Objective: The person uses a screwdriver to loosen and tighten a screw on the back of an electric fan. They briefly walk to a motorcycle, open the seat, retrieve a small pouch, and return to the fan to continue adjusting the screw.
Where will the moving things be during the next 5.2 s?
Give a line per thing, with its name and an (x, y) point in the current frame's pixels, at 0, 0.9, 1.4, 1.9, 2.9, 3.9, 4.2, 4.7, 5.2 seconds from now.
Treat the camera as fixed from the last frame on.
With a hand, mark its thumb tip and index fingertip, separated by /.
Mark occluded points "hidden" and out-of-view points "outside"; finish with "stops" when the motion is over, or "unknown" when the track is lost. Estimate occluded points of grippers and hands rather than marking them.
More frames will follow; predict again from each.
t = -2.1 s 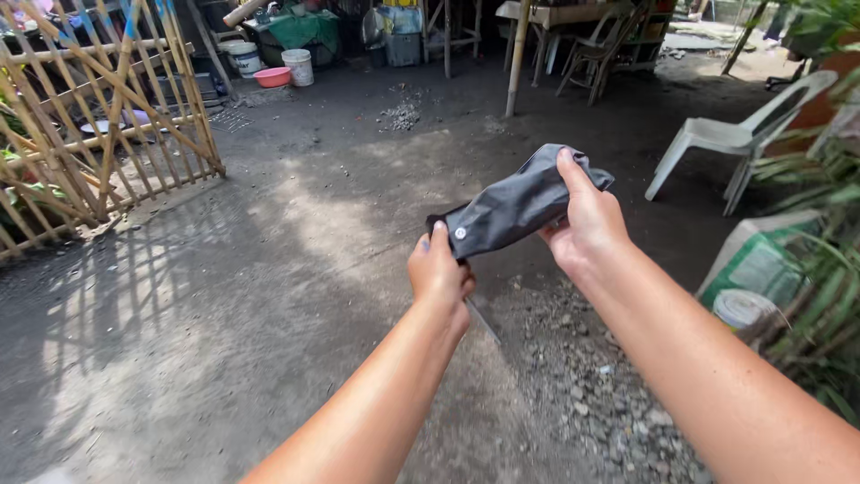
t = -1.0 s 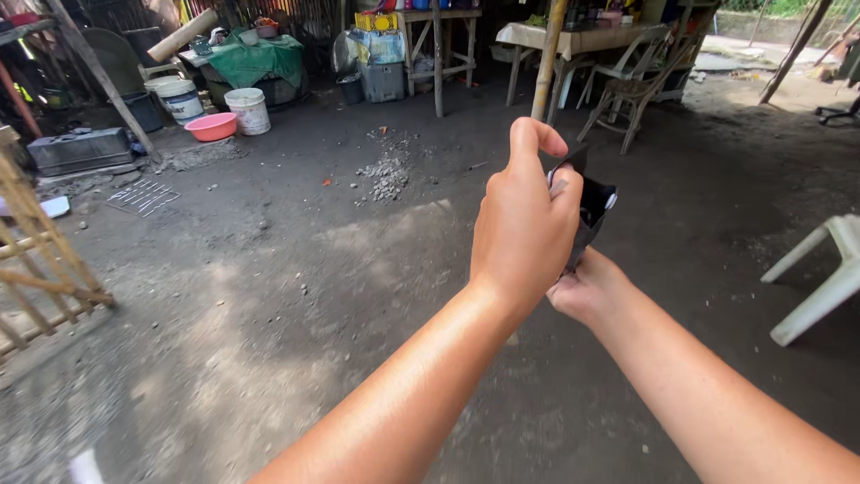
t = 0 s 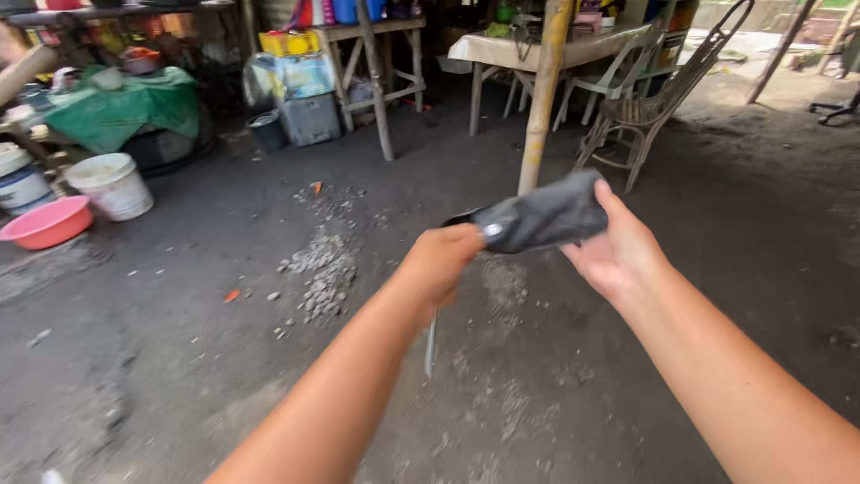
black snap-button pouch: (540, 218) (424, 44) (456, 24) (477, 18) outside outside stops
black screwdriver handle: hidden hidden hidden (450, 0) outside outside outside outside outside
metal screwdriver shaft: (431, 343) (397, 96) (422, 59) (433, 23) outside outside outside outside outside
left hand: (491, 226)/(490, 231) (412, 62)/(413, 67) (441, 36)/(444, 39) outside/(445, 4) outside outside outside outside outside
right hand: (601, 181)/(578, 180) (437, 28)/(430, 29) (463, 14)/(464, 17) (491, 27)/(490, 30) (519, 7)/(515, 10) outside outside outside outside

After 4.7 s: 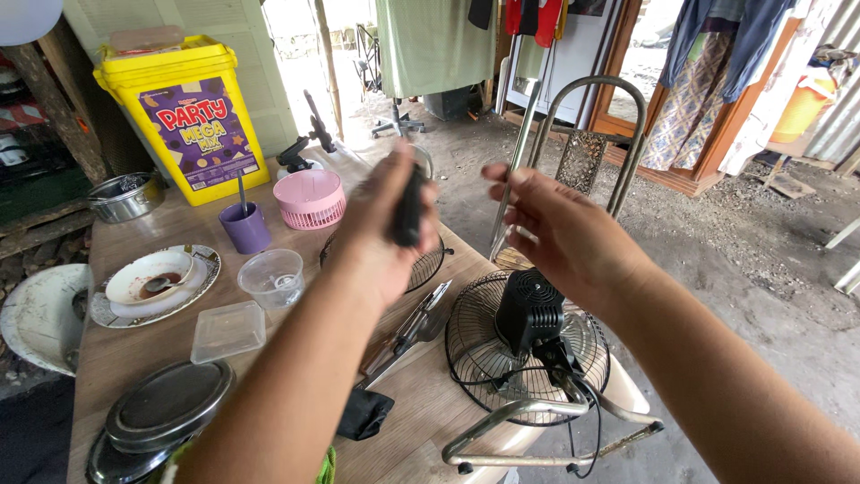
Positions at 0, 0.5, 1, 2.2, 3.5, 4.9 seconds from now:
black screwdriver handle: (408, 206) (426, 262) (421, 324) (510, 226) (435, 201) (416, 199)
metal screwdriver shaft: (515, 164) (532, 176) (562, 254) (570, 178) (511, 217) (476, 220)
left hand: (404, 134)/(419, 168) (465, 185)/(463, 211) (461, 261)/(455, 271) (520, 239)/(535, 210) (418, 192)/(424, 188) (409, 192)/(406, 190)
right hand: (519, 174)/(492, 187) (542, 175)/(524, 178) (558, 259)/(557, 257) (569, 203)/(556, 203) (517, 225)/(512, 210) (490, 214)/(490, 248)

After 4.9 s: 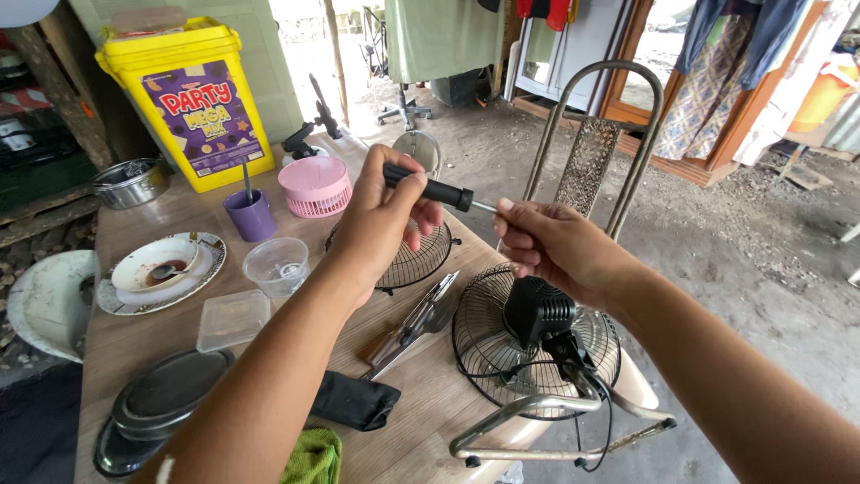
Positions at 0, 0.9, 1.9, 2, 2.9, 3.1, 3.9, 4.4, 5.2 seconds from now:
black screwdriver handle: (427, 187) (507, 207) (432, 181) (431, 178) (392, 197) (394, 196) (402, 217) stops
metal screwdriver shaft: (490, 210) (542, 256) (484, 186) (481, 183) (480, 165) (465, 166) (449, 193) (442, 195) (438, 210)
left hand: (420, 179)/(417, 177) (531, 204)/(521, 219) (429, 163)/(423, 175) (428, 163)/(429, 170) (393, 205)/(405, 204) (399, 203)/(411, 200) (428, 199)/(443, 224) (423, 191)/(436, 225) (414, 222)/(427, 212)
right hand: (505, 203)/(504, 238) (561, 280)/(554, 272) (494, 178)/(513, 207) (493, 173)/(514, 203) (521, 140)/(559, 171) (500, 136)/(535, 168) (454, 181)/(476, 204) (447, 183)/(468, 209) (442, 208)/(446, 220)

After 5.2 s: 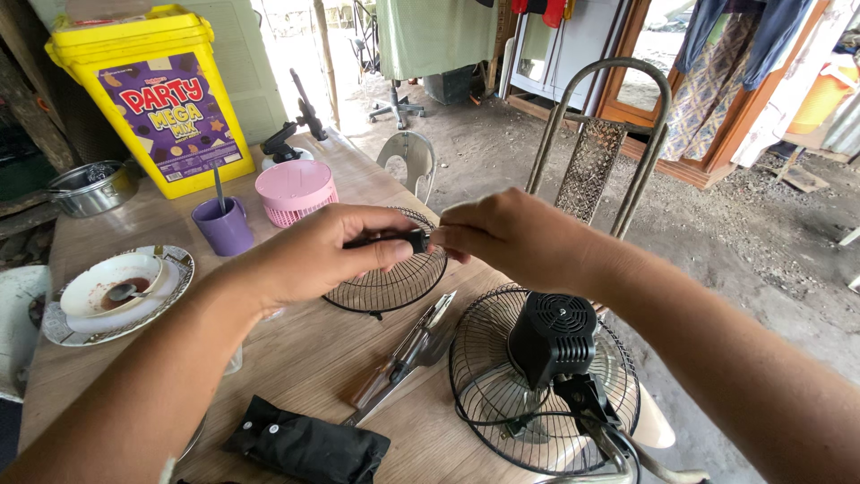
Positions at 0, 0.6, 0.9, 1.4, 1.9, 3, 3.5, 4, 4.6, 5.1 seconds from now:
black screwdriver handle: (387, 242) (388, 255) (390, 249) (406, 275) (394, 243) (395, 228) (428, 233) (429, 219) (478, 209) (493, 202)
metal screwdriver shaft: (434, 241) (427, 251) (428, 248) (440, 230) (452, 211) (465, 186) (461, 194) (490, 155) (555, 169) (555, 175)
left hand: (404, 256)/(420, 239) (401, 238)/(367, 286) (395, 214)/(367, 267) (401, 266)/(394, 297) (387, 253)/(409, 270) (408, 231)/(397, 219) (431, 241)/(429, 259) (427, 235)/(432, 241) (478, 246)/(468, 242) (480, 217)/(470, 261)
right hand: (440, 240)/(444, 251) (425, 246)/(443, 273) (428, 244)/(450, 282) (433, 261)/(445, 292) (451, 207)/(461, 240) (484, 159)/(463, 178) (499, 125)/(487, 171) (532, 60)/(509, 119) (604, 110)/(592, 108) (586, 125)/(583, 127)

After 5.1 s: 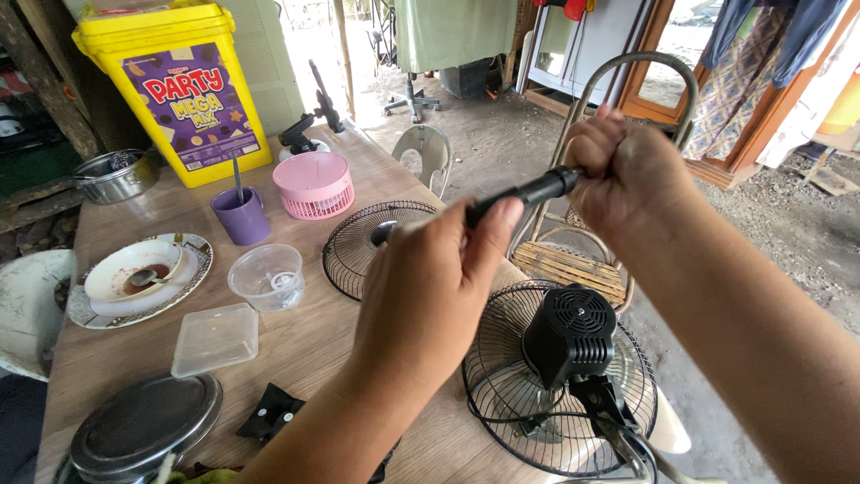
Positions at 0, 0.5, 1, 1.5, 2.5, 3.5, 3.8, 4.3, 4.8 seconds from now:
black screwdriver handle: (521, 196) (502, 220) (494, 219) (495, 245) (454, 245) (418, 217) (408, 231) (389, 238) (395, 281)
metal screwdriver shaft: (580, 171) (552, 160) hidden hidden (487, 168) (475, 135) (483, 184) (447, 216) (450, 270)
left hand: (507, 212)/(495, 256) (465, 228)/(479, 294) (484, 228)/(502, 280) (487, 246)/(497, 287) (442, 223)/(471, 265) (446, 222)/(423, 227) (423, 233)/(419, 242) (414, 246)/(410, 241) (425, 292)/(420, 270)
right hand: (615, 120)/(612, 121) (587, 44)/(586, 52) (564, 67)/(558, 77) (541, 108)/(536, 115) (503, 148)/(482, 175) (486, 141)/(480, 140) (494, 194)/(489, 182) (466, 210)/(474, 223) (450, 277)/(472, 283)

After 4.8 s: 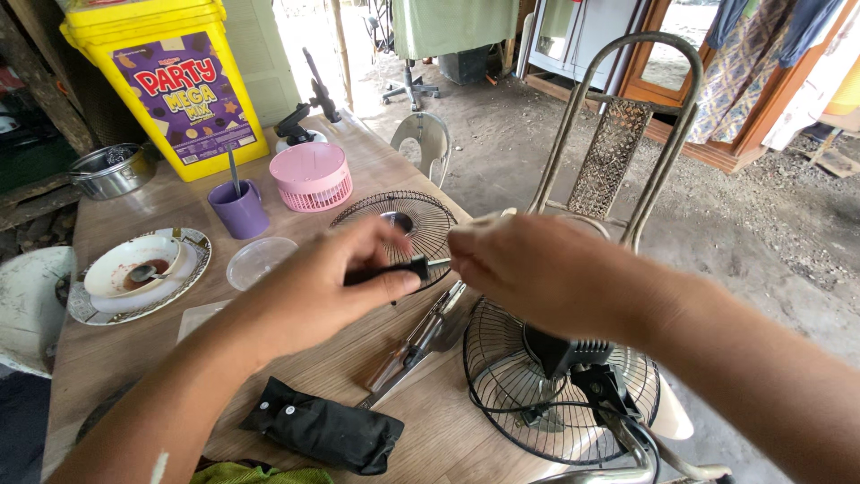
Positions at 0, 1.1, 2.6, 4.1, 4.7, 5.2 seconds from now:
black screwdriver handle: (387, 274) (395, 321) (377, 273) (368, 204) (354, 172) (348, 148)
metal screwdriver shaft: (442, 262) hidden hidden hidden (387, 213) (404, 184)
left hand: (418, 285)/(413, 262) (410, 302)/(389, 347) (372, 244)/(355, 277) (356, 136)/(363, 159) (286, 42)/(326, 37) (325, 72)/(339, 63)
right hand: (442, 269)/(466, 275) (440, 320)/(438, 334) (420, 280)/(436, 309) (414, 228)/(403, 267) (396, 204)/(414, 239) (401, 186)/(399, 226)

